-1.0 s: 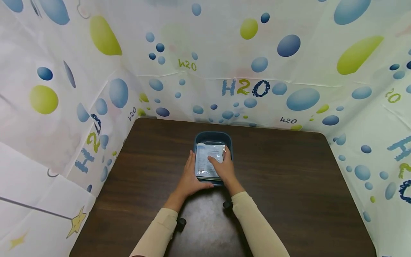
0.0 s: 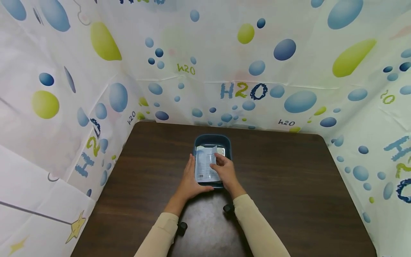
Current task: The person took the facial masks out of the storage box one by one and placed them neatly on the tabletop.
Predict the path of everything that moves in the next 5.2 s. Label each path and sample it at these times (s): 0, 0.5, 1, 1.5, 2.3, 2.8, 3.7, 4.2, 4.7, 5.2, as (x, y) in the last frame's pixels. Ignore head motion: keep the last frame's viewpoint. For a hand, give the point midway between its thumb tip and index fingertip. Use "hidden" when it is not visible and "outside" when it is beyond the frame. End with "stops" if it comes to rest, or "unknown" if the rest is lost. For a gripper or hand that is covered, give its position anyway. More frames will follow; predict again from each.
light blue facial mask packet: (207, 164) (207, 161) (210, 157) (216, 147) (246, 136) (249, 153) stops
right hand: (208, 158) (207, 159) (210, 155) (218, 145) (249, 136) (251, 153) (249, 157) (250, 156) (254, 154) (259, 146)

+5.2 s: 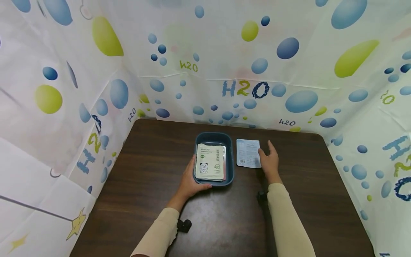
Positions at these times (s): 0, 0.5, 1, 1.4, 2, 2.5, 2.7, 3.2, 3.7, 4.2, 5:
right hand: (260, 145) (255, 136) (238, 133) (220, 141) (214, 149) (212, 151) (214, 150) (210, 152) (211, 151) (210, 151) (213, 151)

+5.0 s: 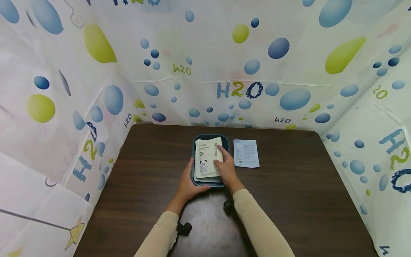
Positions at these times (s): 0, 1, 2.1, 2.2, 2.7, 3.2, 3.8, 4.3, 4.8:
cream facial mask packet with cartoon bear: (209, 158) (212, 148) (234, 133) (237, 132) (255, 129) (264, 132) (267, 144) (271, 151) (273, 154)
right hand: (210, 152) (216, 143) (238, 130) (241, 129) (259, 127) (267, 131) (272, 141) (274, 147) (278, 151)

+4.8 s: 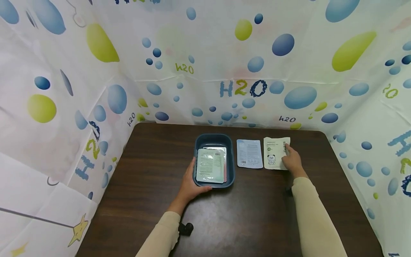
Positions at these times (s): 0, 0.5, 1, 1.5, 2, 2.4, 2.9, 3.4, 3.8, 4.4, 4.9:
right hand: (282, 151) (279, 154) (279, 155) (280, 153) (285, 153) (289, 143) (285, 128) (262, 121) (244, 123) (222, 136) (215, 149)

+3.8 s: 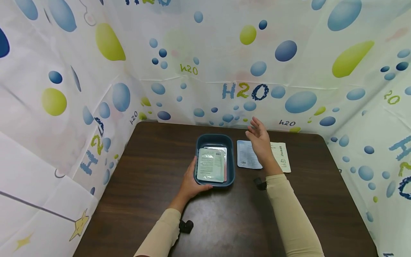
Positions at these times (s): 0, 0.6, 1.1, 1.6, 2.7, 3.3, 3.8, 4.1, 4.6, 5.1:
mint green facial mask packet: (211, 165) (211, 165) (211, 165) (211, 165) (210, 161) (209, 161) (216, 152) (225, 145) (244, 135) (275, 129)
right hand: (246, 124) (224, 136) (216, 149) (214, 152) (210, 154) (210, 153) (218, 145) (228, 139) (248, 130) (281, 125)

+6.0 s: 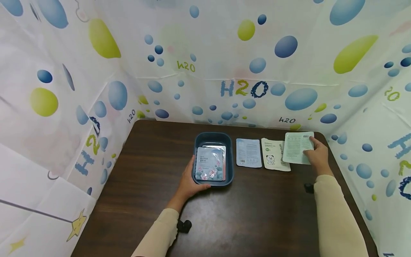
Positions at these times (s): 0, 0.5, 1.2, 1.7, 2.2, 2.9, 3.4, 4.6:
mint green facial mask packet: (298, 148) (301, 156) stops
right hand: (304, 144) (305, 157) (299, 161) (301, 160) (310, 147) (281, 126) (245, 129) (215, 153)

